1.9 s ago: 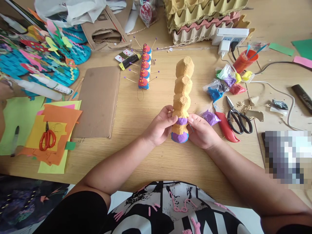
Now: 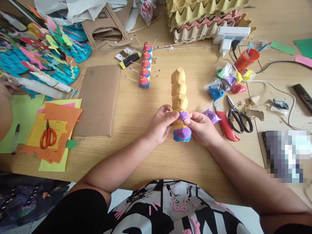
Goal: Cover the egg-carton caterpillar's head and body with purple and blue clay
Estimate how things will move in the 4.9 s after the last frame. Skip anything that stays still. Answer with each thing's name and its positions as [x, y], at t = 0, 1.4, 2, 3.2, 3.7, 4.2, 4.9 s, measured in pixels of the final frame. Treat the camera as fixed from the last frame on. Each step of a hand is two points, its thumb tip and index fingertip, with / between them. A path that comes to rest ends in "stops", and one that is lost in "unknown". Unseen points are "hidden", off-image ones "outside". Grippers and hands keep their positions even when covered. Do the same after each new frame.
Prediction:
yellow egg-carton caterpillar with purple and blue clay: [180, 104] [181, 102] [187, 100] [181, 101] [183, 101] [184, 101] [185, 102]
left hand: [179, 111]/[169, 110] [183, 115]/[169, 110] [176, 105]/[179, 112] [178, 110]/[173, 120] [179, 112]/[175, 121] [180, 113]/[175, 123] [182, 115]/[174, 126]
right hand: [184, 119]/[183, 120] [186, 117]/[184, 117] [194, 113]/[189, 114] [195, 113]/[191, 116] [187, 117]/[192, 119] [187, 117]/[192, 118] [187, 115]/[194, 118]

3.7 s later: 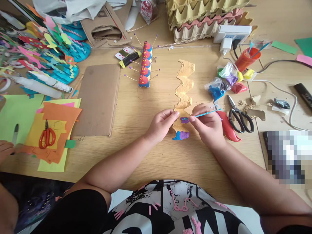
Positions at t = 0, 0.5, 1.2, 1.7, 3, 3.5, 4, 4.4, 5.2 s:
thin blue sculpting tool: [202, 114] [201, 114] [202, 112] [204, 115] [203, 118] [218, 111] [199, 117] [195, 117] [202, 126]
left hand: [179, 111]/[175, 121] [181, 112]/[175, 123] [183, 114]/[174, 126] [180, 111]/[176, 122] [180, 110]/[174, 121] [178, 107]/[179, 114] [178, 104]/[182, 110] [176, 109]/[172, 109] [171, 113]/[176, 108]
right hand: [187, 117]/[192, 119] [187, 116]/[192, 118] [188, 115]/[194, 117] [190, 116]/[196, 118] [189, 116]/[194, 121] [207, 105]/[199, 105] [183, 122]/[183, 107] [181, 120]/[182, 109] [199, 113]/[212, 111]

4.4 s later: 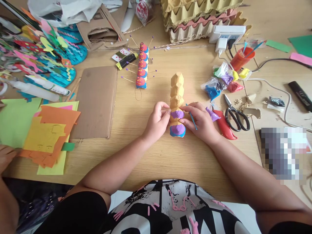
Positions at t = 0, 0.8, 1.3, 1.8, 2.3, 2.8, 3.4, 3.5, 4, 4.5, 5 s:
thin blue sculpting tool: [192, 117] [199, 126] [204, 132] [201, 131] [205, 135] [203, 135] [204, 139] [204, 139] [202, 143] [201, 148] [205, 135]
plastic bag of purple clay: [212, 114] [207, 114] [191, 124] [192, 125] [190, 124] [188, 124] [189, 124] [189, 124] [190, 124] [190, 126] [193, 133]
left hand: [173, 109]/[169, 109] [168, 113]/[173, 108] [180, 122]/[182, 122] [185, 126]/[183, 129] [189, 130]/[184, 132] [190, 133]/[185, 134] [191, 135]/[186, 135] [190, 134]/[186, 135] [188, 133]/[186, 135] [184, 129]/[182, 133] [182, 128]/[182, 133]
right hand: [178, 121]/[179, 109] [196, 113]/[209, 110] [186, 129]/[190, 118] [189, 127]/[187, 119] [189, 132]/[192, 132] [190, 132]/[190, 135] [193, 135]/[190, 139] [193, 134]/[190, 138] [188, 134]/[189, 138] [190, 132]/[192, 141] [187, 139]/[188, 123]

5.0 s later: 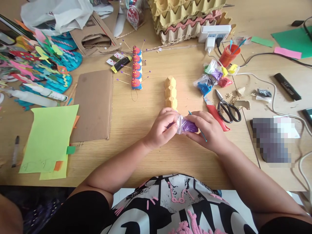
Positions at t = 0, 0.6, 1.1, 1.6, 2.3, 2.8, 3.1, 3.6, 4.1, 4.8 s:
thin blue sculpting tool: [198, 127] [201, 127] [203, 129] [205, 132] [204, 130] [204, 124] [205, 124] [204, 124] [208, 124] [208, 112]
plastic bag of purple clay: [187, 126] [190, 125] [191, 129] [192, 131] [190, 128] [192, 119] [193, 120] [192, 120] [191, 125] [200, 116]
small piece of purple clay: hidden hidden hidden hidden hidden [171, 117] [181, 131] [182, 127] [186, 132] [168, 110]
left hand: [177, 122]/[177, 127] [180, 123]/[182, 118] [184, 130]/[185, 124] [185, 136]/[186, 128] [180, 125]/[180, 124] [171, 121]/[173, 114] [181, 135]/[183, 117] [184, 128]/[185, 124] [187, 136]/[187, 129] [169, 108]/[169, 108]
right hand: [183, 132]/[182, 118] [184, 131]/[186, 121] [182, 135]/[189, 123] [181, 139]/[189, 127] [181, 134]/[189, 126] [185, 124]/[190, 117] [187, 124]/[189, 116] [185, 128]/[185, 115] [191, 119]/[189, 123] [200, 110]/[199, 104]

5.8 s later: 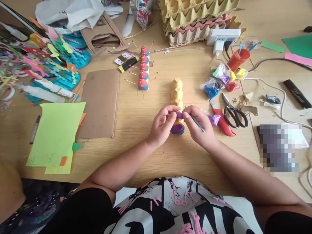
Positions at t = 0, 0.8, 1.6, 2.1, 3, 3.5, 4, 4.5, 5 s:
thin blue sculpting tool: [195, 120] [193, 118] [189, 114] [188, 116] [194, 113] [193, 114] [197, 113] [193, 117] [187, 117]
small piece of purple clay: [179, 115] [179, 114] [171, 106] [171, 107] [179, 113] [179, 111] [183, 112] [180, 116] [178, 115]
left hand: [175, 112]/[180, 110] [180, 113]/[179, 114] [170, 105]/[171, 106] [170, 106]/[171, 107] [178, 113]/[179, 111] [177, 112]/[180, 110] [170, 105]/[173, 104] stops
right hand: [182, 113]/[184, 121] [179, 113]/[182, 119] [176, 116]/[177, 110] [176, 116]/[177, 113] [178, 114]/[180, 114] [177, 111]/[180, 114] [181, 110]/[185, 114] [177, 120]/[181, 115] [176, 119]/[174, 113]

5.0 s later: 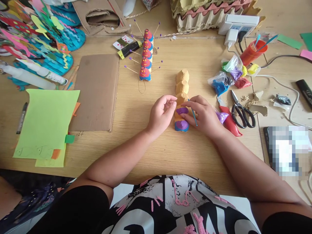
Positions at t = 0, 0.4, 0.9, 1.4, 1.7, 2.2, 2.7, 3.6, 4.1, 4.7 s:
yellow egg-carton caterpillar with purple and blue clay: [182, 100] [189, 96] [188, 97] [189, 96] [189, 95] [188, 93] [189, 91] [186, 93] stops
thin blue sculpting tool: [193, 114] [204, 109] [206, 109] [205, 108] [204, 108] [209, 111] [211, 112] [207, 114] [205, 112] [204, 114]
small piece of purple clay: [183, 110] [190, 105] [190, 106] [189, 106] [189, 105] [188, 104] [190, 105] [187, 106] stops
left hand: [178, 101]/[176, 100] [179, 100]/[175, 108] [182, 103]/[188, 105] [182, 103]/[189, 104] [183, 102]/[188, 105] [182, 100]/[189, 103] [184, 103]/[187, 108] [187, 105]/[183, 110] [182, 100]/[186, 106] [183, 102]/[187, 107]
right hand: [181, 115]/[179, 108] [186, 110]/[188, 100] [190, 111]/[188, 99] [190, 112]/[189, 98] [188, 112]/[188, 98] [199, 101]/[194, 109] [195, 106]/[190, 110] [191, 107]/[191, 113] [188, 110]/[186, 110] [184, 112]/[188, 115]

